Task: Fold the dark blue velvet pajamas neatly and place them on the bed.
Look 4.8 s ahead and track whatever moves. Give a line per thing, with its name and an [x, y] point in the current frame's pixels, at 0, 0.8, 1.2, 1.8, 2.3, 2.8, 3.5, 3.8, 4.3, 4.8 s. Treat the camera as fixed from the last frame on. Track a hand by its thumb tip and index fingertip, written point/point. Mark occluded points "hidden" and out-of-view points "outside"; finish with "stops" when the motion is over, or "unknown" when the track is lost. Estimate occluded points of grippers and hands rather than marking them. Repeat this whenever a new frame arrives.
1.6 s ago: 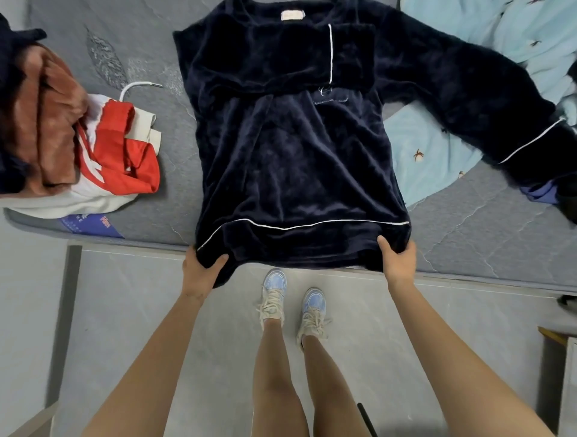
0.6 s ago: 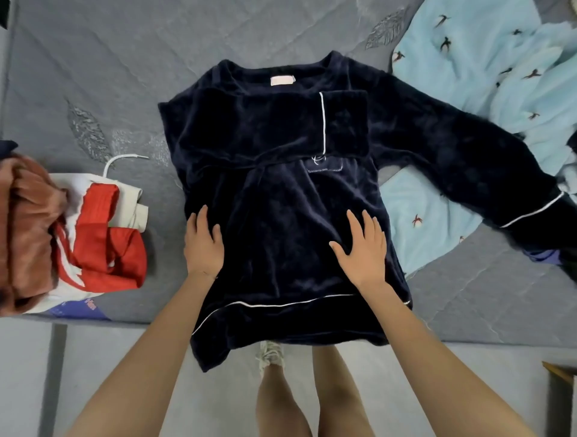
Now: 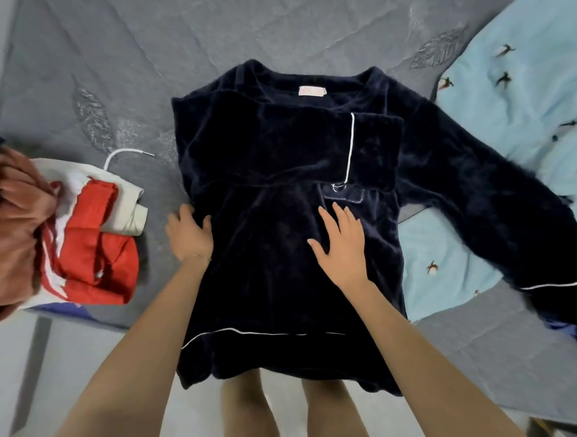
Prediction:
dark blue velvet pajama top: [293, 221] [283, 222] [295, 210] [295, 210] [334, 207] [327, 204] [293, 220] [282, 220] [287, 219] [287, 219]
left hand: [205, 218]/[191, 215] [187, 211]/[182, 179] [307, 214]/[315, 183] [451, 230]/[461, 199] [518, 256]/[526, 231] [512, 292]/[513, 240] [240, 110]/[223, 105] [195, 121]/[189, 124] [240, 171]/[244, 146] [239, 237]/[240, 206]
right hand: [311, 238]/[324, 208] [286, 238]/[307, 207] [365, 235]/[392, 207] [514, 256]/[556, 234] [567, 284]/outside [526, 227]/[528, 236] [344, 179]/[365, 154] [317, 171]/[336, 146] [312, 190]/[333, 162] [343, 241]/[369, 211]

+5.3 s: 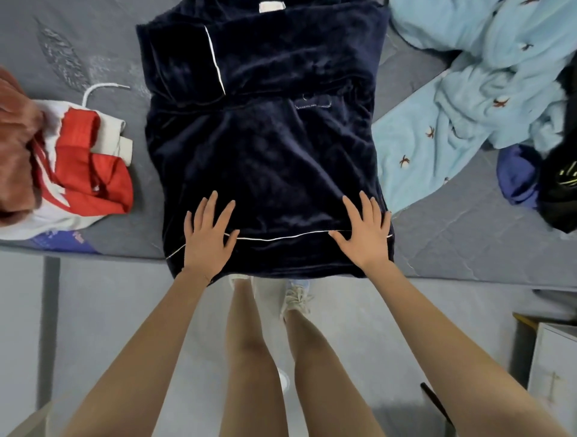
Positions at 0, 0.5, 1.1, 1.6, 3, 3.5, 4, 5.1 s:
dark blue velvet pajama top: [268, 135] [267, 138] [267, 142] [264, 113] [265, 81] [260, 81] [259, 67] [197, 45]
left hand: [234, 232]/[229, 203] [199, 243]/[192, 229] [200, 252]/[188, 246] [204, 146]/[192, 143] [230, 23]/outside [248, 17]/outside [288, 81]/[290, 48] [147, 53]/[132, 42]
right hand: [333, 230]/[348, 197] [353, 244]/[371, 207] [351, 231]/[356, 232] [311, 146]/[311, 152] [332, 11]/outside [363, 19]/[386, 40] [361, 23]/[371, 27] outside

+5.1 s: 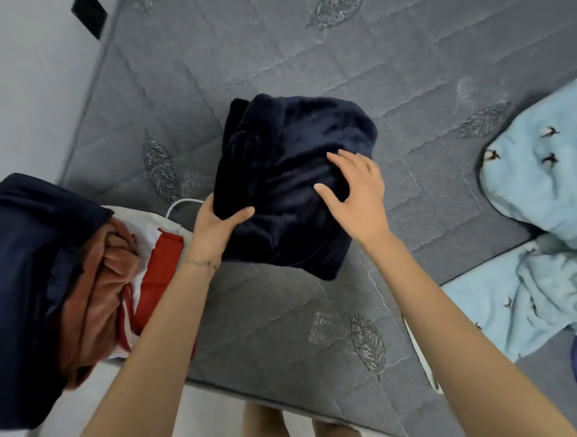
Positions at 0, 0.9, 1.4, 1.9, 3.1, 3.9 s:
dark blue velvet pajama top: [290, 182] [296, 186] [339, 227] [345, 252] [359, 337] [262, 368]
left hand: [253, 210]/[239, 193] [246, 190]/[224, 191] [288, 202]/[287, 197] [319, 214]/[304, 194] [280, 387]/[260, 340] [156, 392]/[171, 341]
right hand: [318, 182]/[331, 154] [329, 174]/[349, 174] [380, 240]/[391, 223] [395, 283]/[414, 294] [523, 373]/[481, 325] [337, 419]/[352, 372]

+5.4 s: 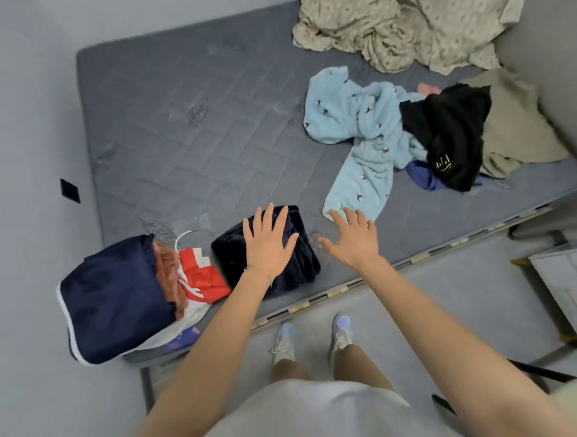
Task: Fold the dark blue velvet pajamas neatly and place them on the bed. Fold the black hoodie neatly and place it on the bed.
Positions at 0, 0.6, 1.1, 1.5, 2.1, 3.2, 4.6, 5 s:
black garment with yellow print: [451, 133] [451, 133] [451, 133] [451, 133] [451, 133] [463, 117] [383, 160] [382, 179]
left hand: [295, 230]/[282, 207] [422, 192]/[404, 167] [461, 158]/[446, 136] [465, 129]/[451, 110] [459, 113]/[442, 103] [456, 81]/[453, 85] [397, 90]/[397, 96] [397, 117]/[404, 122]
right hand: [320, 234]/[333, 206] [463, 196]/[474, 163] [513, 168]/[528, 139] [517, 136]/[532, 111] [511, 107]/[517, 86] [488, 82]/[500, 87] [419, 114]/[413, 121] [392, 91]/[378, 120]

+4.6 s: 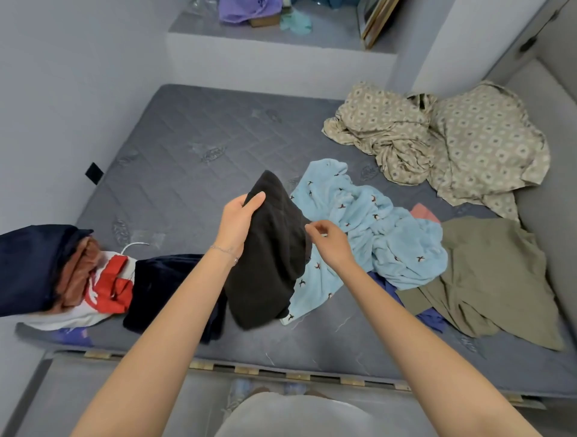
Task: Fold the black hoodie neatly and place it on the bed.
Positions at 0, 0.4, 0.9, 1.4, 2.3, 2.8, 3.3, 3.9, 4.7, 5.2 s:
black garment with yellow print: [266, 252] [263, 270] [246, 265] [246, 254] [264, 237] [267, 229] [266, 223] [268, 235] [286, 277] [288, 294]
left hand: [264, 195]/[272, 200] [278, 218]/[287, 225] [225, 229]/[233, 221] [234, 238]/[243, 232] [212, 223]/[208, 225] [229, 191]/[219, 204] [246, 169]/[235, 182] [250, 184]/[271, 200] [271, 253]/[276, 248] [279, 286]/[281, 272]
right hand: [307, 224]/[306, 229] [281, 195]/[274, 215] [260, 221]/[253, 228] [254, 195]/[246, 198] [299, 170]/[299, 170] [330, 174]/[326, 176] [281, 181]/[272, 184] [259, 201]/[259, 200] [321, 282]/[322, 266] [332, 296]/[352, 283]

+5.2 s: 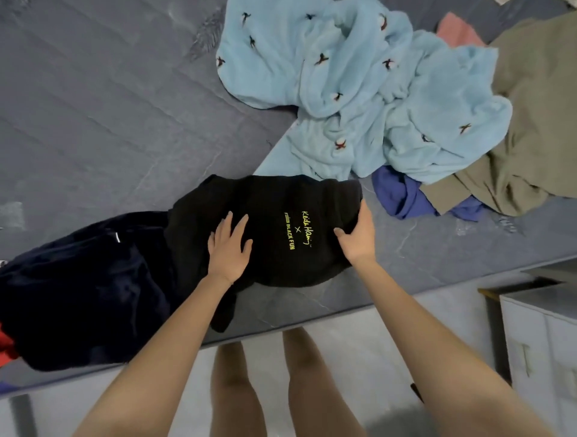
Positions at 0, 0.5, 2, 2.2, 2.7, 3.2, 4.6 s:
black garment with yellow print: [266, 234] [263, 234] [264, 233] [264, 234] [252, 236] [248, 230] [234, 225]
left hand: [249, 238]/[244, 214] [189, 210]/[181, 192] [189, 224]/[177, 207] [192, 225]/[180, 214] [173, 208]/[172, 214] [190, 212]/[186, 201] [161, 212]/[166, 211]
right hand: [333, 229]/[360, 199] [279, 207]/[292, 174] [275, 218]/[285, 205] [264, 214]/[294, 179] [200, 219]/[199, 198] [197, 168]/[211, 183] [190, 149]/[197, 161]

